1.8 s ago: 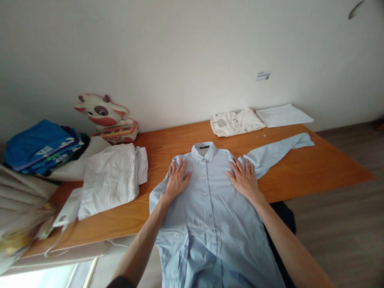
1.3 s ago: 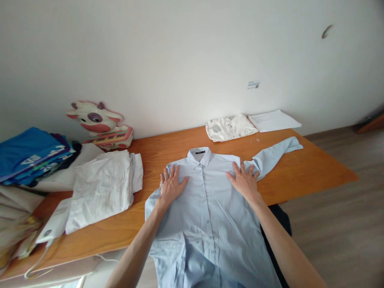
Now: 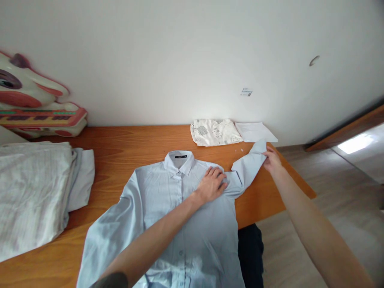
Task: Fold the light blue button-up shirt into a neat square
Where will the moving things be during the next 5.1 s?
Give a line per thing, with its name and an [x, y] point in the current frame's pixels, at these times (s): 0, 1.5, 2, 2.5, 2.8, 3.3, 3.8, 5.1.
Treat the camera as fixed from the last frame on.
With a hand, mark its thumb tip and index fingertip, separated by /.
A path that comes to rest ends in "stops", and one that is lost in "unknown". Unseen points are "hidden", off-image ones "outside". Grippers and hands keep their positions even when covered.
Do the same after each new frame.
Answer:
light blue button-up shirt: [185, 226] hidden [176, 247] [181, 248] [184, 254] [186, 253] [187, 255] [181, 267]
left hand: [227, 185]/[228, 178] [201, 168]/[208, 165] outside/[70, 279] [140, 201]/[136, 198] [131, 191]/[128, 189] [137, 193]/[131, 185] [136, 195]/[133, 189] outside

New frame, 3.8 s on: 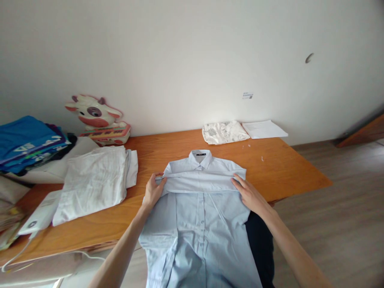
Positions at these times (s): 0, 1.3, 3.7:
light blue button-up shirt: [202, 216] [198, 216] [183, 212]
left hand: [165, 177]/[163, 174] [149, 263]/[150, 266] unknown
right hand: [247, 194]/[231, 179] [213, 229]/[218, 213] [76, 274]/[69, 256]

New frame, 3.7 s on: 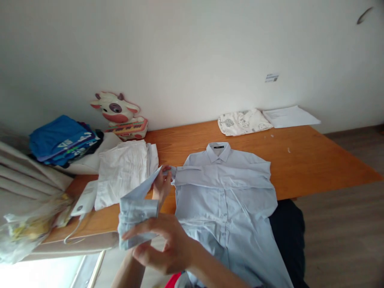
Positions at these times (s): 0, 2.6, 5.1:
light blue button-up shirt: [226, 208] [218, 210] [224, 217]
right hand: [129, 258]/[120, 241] [259, 177]/[254, 165] unknown

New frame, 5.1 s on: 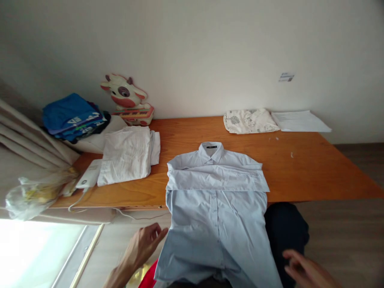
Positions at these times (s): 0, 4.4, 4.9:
left hand: [168, 228]/[161, 238] outside outside

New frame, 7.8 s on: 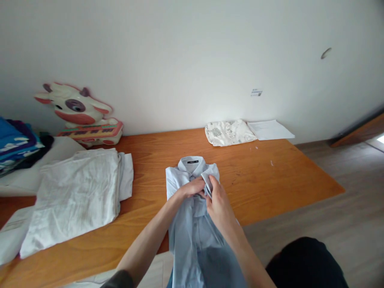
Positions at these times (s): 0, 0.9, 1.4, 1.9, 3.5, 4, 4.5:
light blue button-up shirt: [198, 222] [201, 232] [202, 231] [202, 232] [198, 234] [199, 239] [198, 239]
left hand: [214, 181]/[214, 184] [204, 177]/[212, 178] [212, 177]/[213, 170] [211, 176]/[212, 167] unknown
right hand: [210, 197]/[209, 175] [248, 257]/[247, 238] outside outside outside outside outside

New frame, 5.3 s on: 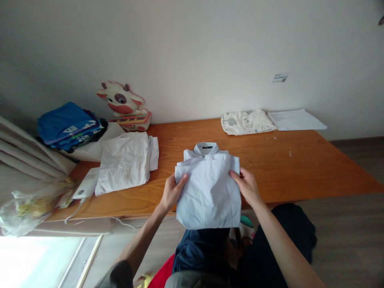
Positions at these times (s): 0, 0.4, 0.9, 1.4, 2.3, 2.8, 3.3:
light blue button-up shirt: [208, 189] [209, 178] stops
left hand: [186, 177]/[185, 181] [187, 154]/[185, 159] [191, 199]/[184, 184] [186, 195]/[180, 188] [190, 180]/[193, 168] [206, 171]/[205, 160] [204, 165]/[201, 156]
right hand: [229, 173]/[229, 173] [228, 156]/[229, 161] [233, 194]/[235, 180] [233, 192]/[231, 185] [223, 171]/[223, 164] [212, 169]/[214, 160] [208, 162]/[210, 152]

